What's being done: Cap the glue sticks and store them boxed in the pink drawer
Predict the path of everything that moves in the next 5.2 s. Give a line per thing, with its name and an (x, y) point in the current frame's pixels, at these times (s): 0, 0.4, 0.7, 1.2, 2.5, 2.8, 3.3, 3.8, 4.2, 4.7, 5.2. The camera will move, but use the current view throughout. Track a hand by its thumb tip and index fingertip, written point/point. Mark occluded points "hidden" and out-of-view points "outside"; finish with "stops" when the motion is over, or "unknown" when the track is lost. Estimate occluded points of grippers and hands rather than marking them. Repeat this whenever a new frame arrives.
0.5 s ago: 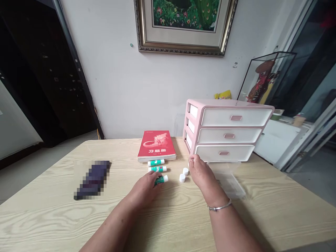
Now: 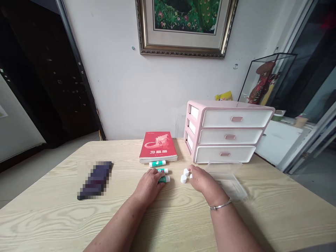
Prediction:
green and white glue stick: (163, 179) (161, 179) (160, 172) stops
left hand: (164, 182)/(166, 176) (161, 181)/(163, 171) (163, 176)/(163, 170) (154, 164)/(155, 177) (123, 141)/(133, 175) (125, 141)/(130, 175) (125, 140)/(131, 170) (123, 140)/(130, 171) (121, 140)/(129, 173) (128, 141)/(132, 172) (159, 174)/(160, 169)
right hand: (194, 178)/(188, 171) (190, 177)/(186, 170) (188, 169)/(186, 164) (168, 169)/(167, 175) (190, 139)/(184, 166) (182, 137)/(180, 165) (183, 136)/(181, 161) (183, 136)/(182, 161) (186, 135)/(183, 161) (184, 136)/(182, 163) (184, 158)/(183, 162)

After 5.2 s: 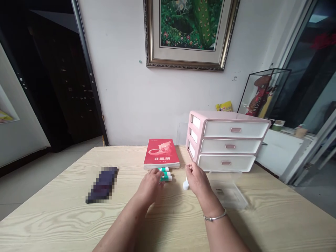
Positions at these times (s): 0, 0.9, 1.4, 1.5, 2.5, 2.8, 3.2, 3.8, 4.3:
green and white glue stick: (165, 178) (167, 183) (165, 179) (166, 180) (162, 185) stops
white glue stick cap: (186, 185) (184, 185) (176, 174) (176, 174) (170, 179) (169, 180) stops
left hand: (163, 180)/(164, 176) (167, 186)/(167, 181) (166, 179)/(167, 178) (167, 181)/(168, 180) (167, 187)/(168, 187) (167, 187)/(168, 187) (167, 187)/(168, 188) (167, 188)/(169, 188) (167, 186)/(167, 191)
right hand: (187, 166)/(186, 169) (183, 186)/(184, 184) (177, 172)/(176, 172) (177, 172)/(176, 172) (172, 179)/(170, 176) (171, 180)/(170, 177) (170, 181)/(169, 178) (168, 183)/(166, 180) (169, 182)/(166, 178)

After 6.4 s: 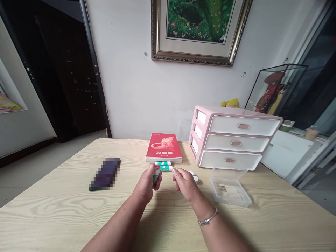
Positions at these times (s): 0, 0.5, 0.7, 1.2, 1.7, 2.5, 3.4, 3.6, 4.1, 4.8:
green and white glue stick: (155, 179) (168, 175) (177, 175) (226, 185) stops
green and white glue stick: (165, 169) (165, 169) (165, 169) (165, 169) (165, 169) (167, 174) (165, 171) (166, 172) (166, 175) (167, 177)
white glue stick cap: (196, 179) (196, 179) (196, 179) (196, 179) (196, 179) (187, 184) (177, 166) (176, 166) (172, 171) (172, 174)
white glue stick cap: (157, 171) (165, 166) (175, 167) (217, 183) stops
left hand: (158, 166)/(157, 177) (161, 164)/(172, 167) (161, 166)/(171, 162) (163, 166)/(167, 165) (164, 172)/(165, 168) (166, 178)/(168, 174) (169, 173)/(170, 172) (169, 174)/(170, 173) (170, 177)/(170, 180) (172, 178)/(173, 180)
right hand: (174, 168)/(175, 180) (164, 177)/(164, 170) (174, 174)/(173, 167) (227, 187)/(223, 183) (216, 177)/(214, 177) (188, 184)/(182, 179) (178, 166)/(176, 160) (177, 167)/(175, 161) (175, 171)/(171, 165) (173, 171)/(172, 171)

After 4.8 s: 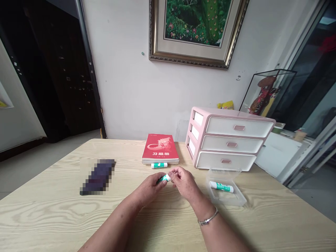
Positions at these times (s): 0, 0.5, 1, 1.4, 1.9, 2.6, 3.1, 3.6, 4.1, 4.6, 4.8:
green and white glue stick: (163, 179) (164, 177) (160, 177) (151, 179) (158, 179) (220, 180) (222, 192) (227, 197) stops
green and white glue stick: (159, 165) (159, 165) (159, 165) (159, 165) (159, 165) (159, 165) (159, 165) (159, 165) (160, 165) (157, 176) (159, 180)
white glue stick cap: (169, 176) (169, 175) (166, 173) (153, 171) (162, 169) (212, 178) (215, 190) (216, 196) stops
white glue stick cap: (188, 176) (188, 176) (188, 176) (188, 176) (188, 176) (188, 176) (188, 176) (187, 177) (174, 166) (168, 178) (173, 179)
left hand: (169, 180)/(169, 182) (167, 180)/(169, 179) (165, 173)/(164, 181) (155, 166)/(154, 179) (157, 166)/(163, 173) (164, 172)/(167, 167) (164, 174)/(167, 173) (156, 178)/(156, 165) (154, 178)/(154, 163) (154, 179)/(157, 171) (160, 183)/(161, 181)
right hand: (169, 172)/(169, 173) (170, 174)/(169, 175) (176, 168)/(171, 176) (173, 170)/(169, 178) (161, 180)/(161, 175) (218, 183)/(213, 177) (225, 194)/(221, 189) (188, 180)/(186, 172) (175, 168)/(172, 165) (170, 176)/(166, 175) (174, 177)/(169, 173)

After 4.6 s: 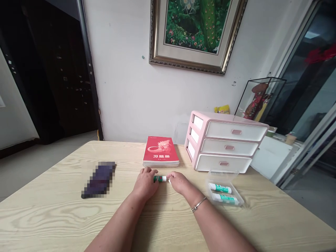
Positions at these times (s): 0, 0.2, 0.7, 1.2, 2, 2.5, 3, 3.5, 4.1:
green and white glue stick: (159, 178) (161, 182) (164, 177) (166, 179) (166, 181) (165, 181) (167, 182) (165, 182) (151, 181)
white glue stick cap: (169, 180) (174, 181) (178, 172) (175, 174) (173, 179) (171, 178) (172, 180) (172, 179) (153, 173)
left hand: (156, 182)/(158, 173) (161, 185)/(162, 184) (170, 179)/(169, 177) (171, 181)/(172, 179) (172, 184)/(171, 186) (170, 183)/(171, 186) (168, 185)/(170, 182) (171, 182)/(168, 184) (154, 168)/(153, 180)
right hand: (171, 179)/(167, 178) (175, 180)/(170, 176) (179, 172)/(175, 166) (177, 176)/(173, 167) (173, 178)/(171, 176) (173, 178)/(170, 174) (172, 174)/(171, 179) (180, 169)/(174, 175) (178, 170)/(173, 177)

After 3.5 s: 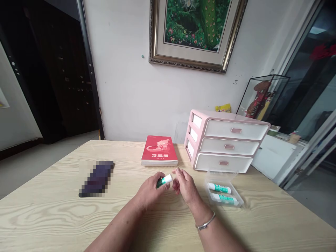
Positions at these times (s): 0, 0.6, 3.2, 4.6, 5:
green and white glue stick: (220, 188) (220, 188) (220, 188) (182, 192) (182, 193)
green and white glue stick: (225, 199) (225, 199) (225, 199) (182, 205) (183, 205)
green and white glue stick: (163, 181) (148, 180) (225, 195) (183, 198) (183, 199)
white glue stick cap: (215, 197) (215, 197) (215, 197) (173, 205) (173, 205)
white glue stick cap: (169, 178) (149, 172) (214, 193) (174, 196) (174, 198)
clear plastic box with hinged lid: (223, 192) (223, 192) hidden (181, 200) (182, 201)
left hand: (168, 182)/(166, 184) (151, 167)/(150, 179) (163, 177)/(164, 179) (174, 207)/(176, 191) (172, 213)/(175, 193)

